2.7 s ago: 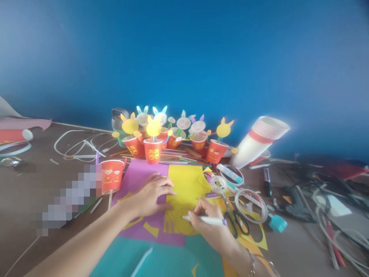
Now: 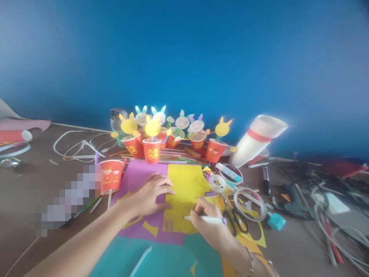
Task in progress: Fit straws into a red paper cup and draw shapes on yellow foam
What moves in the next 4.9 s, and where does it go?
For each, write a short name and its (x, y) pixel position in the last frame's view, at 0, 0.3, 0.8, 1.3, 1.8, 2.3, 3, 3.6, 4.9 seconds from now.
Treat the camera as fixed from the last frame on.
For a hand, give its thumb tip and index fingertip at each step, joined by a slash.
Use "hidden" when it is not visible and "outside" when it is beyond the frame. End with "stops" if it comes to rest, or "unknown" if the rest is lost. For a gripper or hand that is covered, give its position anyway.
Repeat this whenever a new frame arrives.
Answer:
white marker with purple end: (206, 220) (206, 220) (204, 220) (205, 215) (213, 214) stops
right hand: (191, 212)/(201, 219) (192, 213)/(200, 219) (189, 212)/(199, 219) (190, 205)/(199, 214) (198, 206)/(207, 214) (197, 208)/(206, 215) (195, 208)/(204, 215) (199, 208)/(207, 214) (197, 211)/(206, 217)

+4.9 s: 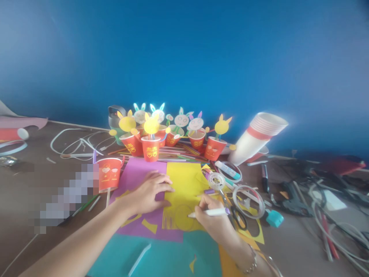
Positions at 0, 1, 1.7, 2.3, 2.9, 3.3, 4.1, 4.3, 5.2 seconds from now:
white marker with purple end: (210, 212) (209, 209) (212, 208) (212, 208) (209, 212) (203, 214) (202, 213) (202, 214) (211, 208)
left hand: (171, 205)/(175, 193) (169, 202)/(175, 190) (170, 210)/(177, 192) (172, 213)/(177, 191) stops
right hand: (196, 208)/(205, 214) (192, 199)/(199, 210) (194, 199)/(202, 208) (195, 197)/(202, 208) (192, 203)/(200, 210) (187, 207)/(195, 215) (185, 207)/(195, 214) (186, 207)/(195, 215) (194, 198)/(202, 210)

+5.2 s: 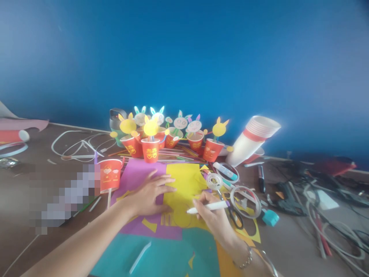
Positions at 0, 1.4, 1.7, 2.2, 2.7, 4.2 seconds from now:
white marker with purple end: (209, 207) (210, 209) (208, 208) (201, 210) (201, 211) (214, 198)
right hand: (193, 198)/(200, 209) (193, 200)/(201, 208) (192, 199)/(201, 209) (185, 204)/(194, 211) (185, 204)/(194, 211) (204, 188)/(207, 198)

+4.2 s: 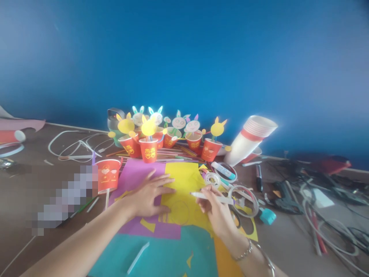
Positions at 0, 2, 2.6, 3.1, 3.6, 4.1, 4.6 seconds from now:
white marker with purple end: (212, 198) (208, 205) (231, 184) (231, 183) (232, 185) (225, 193) (177, 163)
left hand: (169, 213)/(176, 193) (176, 183)/(176, 191) (188, 188)/(191, 188) (199, 186)/(199, 187) (203, 187)/(203, 190) (207, 199)/(207, 206) (180, 176)/(179, 179)
right hand: (202, 187)/(205, 197) (202, 193)/(200, 204) (229, 171)/(230, 183) (227, 171)/(234, 184) (225, 171)/(230, 186) (221, 178)/(220, 193) unknown

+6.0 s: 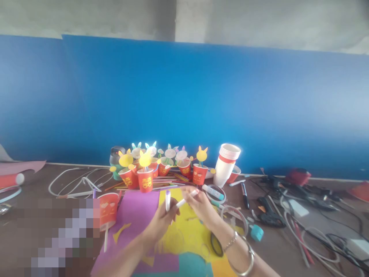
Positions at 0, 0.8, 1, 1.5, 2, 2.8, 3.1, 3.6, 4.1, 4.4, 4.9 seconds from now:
white marker with purple end: (168, 202) (165, 190) (167, 192) (170, 193) stops
white marker with red end: (187, 199) (196, 200) (189, 221) (189, 228) stops
left hand: (178, 203)/(178, 212) (174, 199)/(174, 197) (172, 200)/(174, 201) (173, 201)/(175, 203) stops
right hand: (182, 192)/(183, 193) (188, 194)/(188, 203) (179, 216)/(185, 223) (178, 224)/(186, 230) stops

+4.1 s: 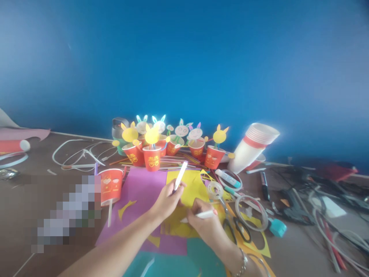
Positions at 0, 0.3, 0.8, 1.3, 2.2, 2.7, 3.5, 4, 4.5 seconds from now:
white marker with red end: (199, 216) (200, 215) (200, 215) (201, 214) (206, 214) stops
right hand: (188, 211)/(196, 218) (188, 209)/(197, 217) (187, 210)/(195, 217) (190, 206)/(199, 216) (195, 208)/(203, 216) stops

